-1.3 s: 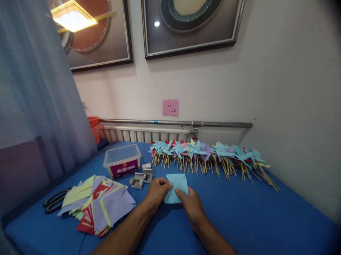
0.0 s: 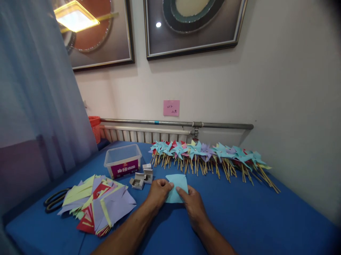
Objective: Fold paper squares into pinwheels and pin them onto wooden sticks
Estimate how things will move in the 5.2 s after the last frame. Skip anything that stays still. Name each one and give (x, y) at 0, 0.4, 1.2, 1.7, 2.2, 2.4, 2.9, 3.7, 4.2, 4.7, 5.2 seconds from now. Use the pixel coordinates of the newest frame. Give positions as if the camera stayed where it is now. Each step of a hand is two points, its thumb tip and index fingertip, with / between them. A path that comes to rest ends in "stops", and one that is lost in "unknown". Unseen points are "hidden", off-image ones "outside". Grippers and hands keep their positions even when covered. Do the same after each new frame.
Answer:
light blue pinwheel paper: (176, 188) (176, 188) (177, 192) (178, 195) (179, 198) (178, 198) (178, 196) stops
left hand: (176, 182)/(167, 189) (177, 183)/(168, 189) (177, 188)/(170, 190) (178, 192)/(172, 192) (178, 195)/(172, 194) (178, 196)/(173, 195) (177, 191)/(172, 192) (176, 192)/(171, 191) (176, 191)/(170, 191) stops

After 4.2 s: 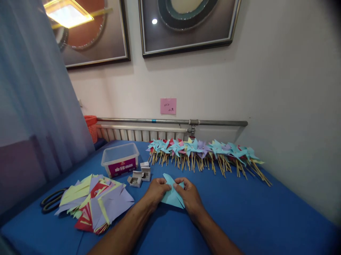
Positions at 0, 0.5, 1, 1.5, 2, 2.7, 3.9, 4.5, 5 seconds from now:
light blue pinwheel paper: (173, 192) (173, 192) (172, 191) (172, 191) (172, 190) (168, 185) (170, 187) stops
left hand: (173, 187)/(167, 187) (173, 187)/(168, 187) (174, 185)/(168, 187) (173, 185)/(167, 187) (172, 184)/(166, 186) (167, 180)/(163, 179) (172, 184)/(168, 185) stops
right hand: (173, 183)/(175, 182) (175, 182)/(176, 182) (176, 182)/(176, 182) (174, 184)/(175, 179) (173, 187)/(174, 179) (175, 184)/(173, 172) (172, 183)/(173, 187) (172, 184)/(173, 189) (172, 186)/(173, 191)

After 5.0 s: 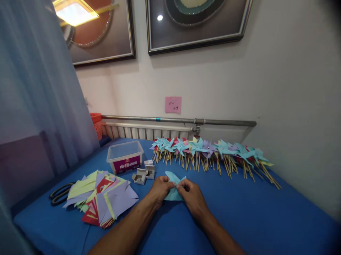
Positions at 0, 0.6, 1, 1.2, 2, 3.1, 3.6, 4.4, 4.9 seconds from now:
right hand: (177, 185)/(178, 190) (178, 184)/(179, 190) (177, 183)/(179, 182) (178, 180)/(181, 172) (177, 181)/(179, 178) (177, 181)/(179, 178) (178, 182)/(179, 177) (182, 179)/(185, 176) (180, 181)/(183, 177)

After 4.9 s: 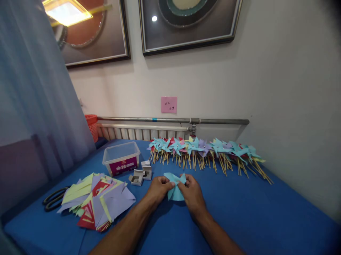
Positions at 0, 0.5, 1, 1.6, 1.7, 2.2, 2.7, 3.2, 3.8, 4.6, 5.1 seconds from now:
left hand: (177, 183)/(169, 186) (177, 182)/(169, 186) (174, 177)/(169, 184) (176, 180)/(170, 185) (175, 180)/(170, 184) (177, 184)/(170, 186) (171, 174)/(166, 183) (173, 176)/(171, 183) (176, 178)/(170, 185) (173, 177)/(168, 178) (173, 182)/(173, 183)

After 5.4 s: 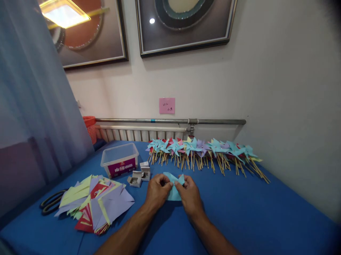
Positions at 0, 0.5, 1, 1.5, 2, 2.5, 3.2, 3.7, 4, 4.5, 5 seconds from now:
light blue pinwheel paper: (174, 186) (173, 187) (174, 185) (171, 187) (171, 188) (170, 187) (170, 189) (171, 189) (170, 189) (166, 183) (165, 180)
left hand: (171, 183)/(169, 185) (172, 182)/(168, 183) (169, 177)/(165, 179) (173, 185)/(167, 185) (173, 185)/(169, 185) (171, 184)/(168, 183) (173, 185)/(170, 185) (173, 184)/(168, 185) (175, 186)/(172, 185) (165, 178)/(162, 179) (169, 180)/(166, 181)
right hand: (174, 180)/(178, 176) (172, 180)/(177, 176) (174, 180)/(179, 175) (171, 182)/(175, 177) (171, 181)/(176, 176) (172, 178)/(175, 177) (171, 182)/(175, 177) (172, 182)/(175, 176) (171, 182)/(175, 177) (174, 189)/(171, 178) (170, 186)/(168, 188)

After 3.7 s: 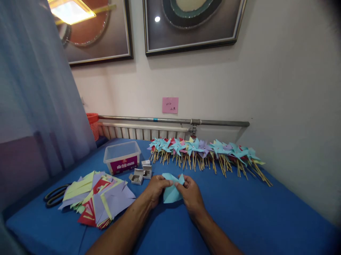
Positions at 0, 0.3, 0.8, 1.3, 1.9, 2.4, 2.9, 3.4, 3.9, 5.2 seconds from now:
light blue pinwheel paper: (173, 188) (172, 188) (168, 181) (168, 179) (169, 179) (169, 180) (170, 179) (171, 181) (173, 185) (175, 183)
left hand: (175, 183)/(169, 184) (177, 185)/(174, 184) (167, 177)/(164, 177) (171, 179)/(168, 180) (171, 179)/(169, 181) (172, 179)/(170, 179) (171, 180)/(171, 179) (173, 180)/(173, 181) (177, 183)/(173, 186) (175, 184)/(169, 185)
right hand: (174, 181)/(177, 176) (173, 181)/(176, 176) (175, 188)/(173, 177) (172, 185)/(170, 187) (175, 184)/(175, 191) (175, 185)/(176, 191) (174, 185)/(175, 191) (174, 181)/(176, 182) (173, 180)/(173, 183) (174, 180)/(172, 182)

